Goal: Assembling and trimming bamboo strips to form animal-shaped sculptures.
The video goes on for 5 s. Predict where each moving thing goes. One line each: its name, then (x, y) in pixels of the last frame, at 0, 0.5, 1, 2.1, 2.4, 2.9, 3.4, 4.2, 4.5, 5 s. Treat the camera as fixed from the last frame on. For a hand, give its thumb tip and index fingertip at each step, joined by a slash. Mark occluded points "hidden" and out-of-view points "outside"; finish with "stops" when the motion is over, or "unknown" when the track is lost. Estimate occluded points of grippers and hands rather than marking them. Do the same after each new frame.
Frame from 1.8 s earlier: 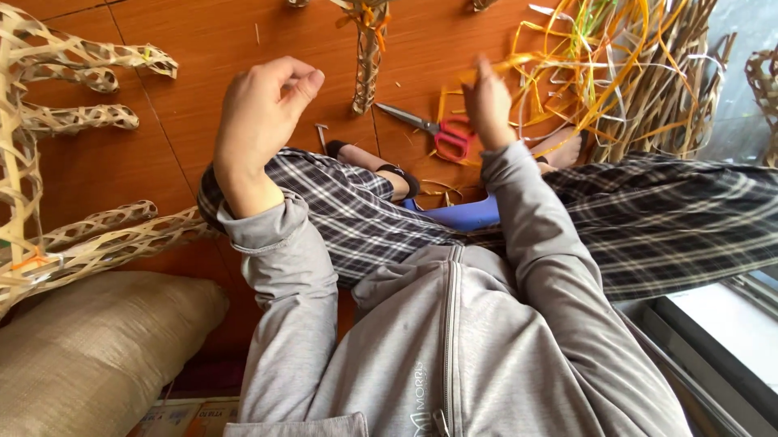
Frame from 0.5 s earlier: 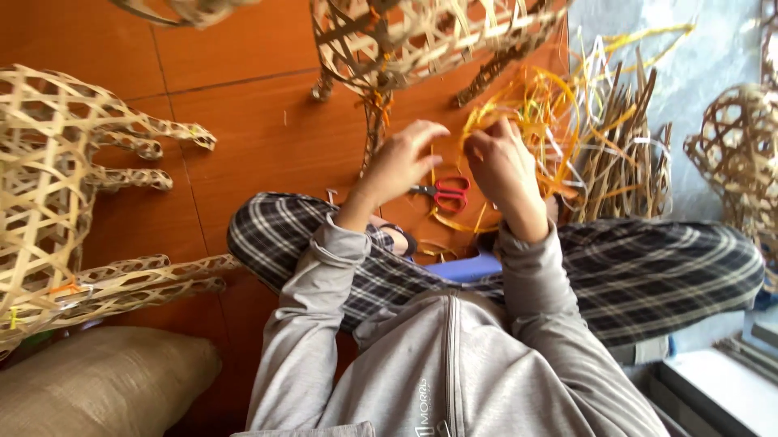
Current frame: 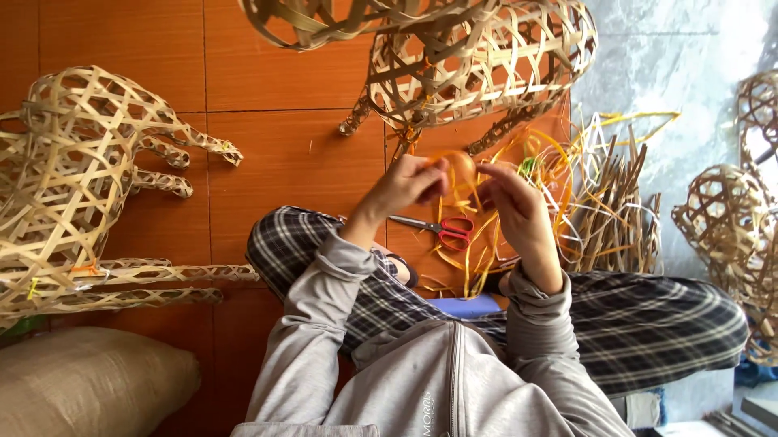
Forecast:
woven bamboo animal sculpture: (462, 61) (462, 61) (459, 46) (465, 38) (465, 44) (470, 43) (476, 43) (480, 32) stops
orange plastic tying strip: (459, 170) (482, 179) (455, 159) (469, 115) (484, 143) (430, 127) (439, 127) (443, 129) (444, 125) (439, 128)
left hand: (449, 176)/(450, 193) (442, 208)/(443, 201) (411, 109)/(428, 82) (418, 91)/(439, 89) (415, 79)/(432, 94) (412, 79)/(431, 89) (422, 93)/(441, 82) (437, 108)/(449, 94) (433, 112)/(447, 98) (436, 109)/(445, 104)
right hand: (485, 195)/(472, 177) (470, 186)/(458, 177) (461, 182)/(451, 159) (436, 123)/(433, 114) (470, 138)/(453, 137) (418, 146)/(419, 184) (428, 139)/(422, 179) (429, 142)/(441, 150) (439, 138)/(448, 145) (430, 142)/(441, 153)

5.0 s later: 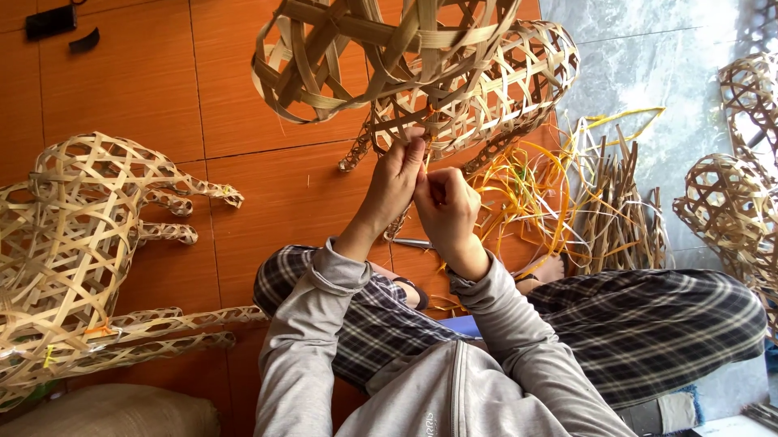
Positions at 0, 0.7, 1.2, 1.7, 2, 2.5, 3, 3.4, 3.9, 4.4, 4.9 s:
woven bamboo animal sculpture: (447, 73) (447, 72) (444, 72) (439, 69) (438, 70) (436, 74) (435, 76) (431, 85) (428, 84) (440, 79) (438, 73)
orange plastic tying strip: (427, 160) (434, 157) (437, 199) (435, 199) (433, 199) (432, 201) (413, 185) (419, 212) (417, 212) (412, 213) (416, 151)
left hand: (421, 142)/(431, 135) (417, 142)/(430, 131) (402, 159)/(422, 124) (394, 144)/(399, 155) (391, 151)/(387, 152) (416, 186)/(408, 183) (415, 182)/(415, 173) (409, 186)/(408, 180) (410, 178)/(409, 166) (417, 183)/(416, 179) (406, 161)/(407, 156)
right hand: (419, 174)/(431, 183) (437, 168)/(446, 146) (427, 153)/(433, 137) (421, 155)/(418, 160) (420, 155)/(412, 141) (425, 158)/(420, 133) (422, 217)/(414, 200) (426, 188)/(423, 182) (423, 175)/(421, 166) (443, 159)/(447, 160) (417, 165)/(424, 153)

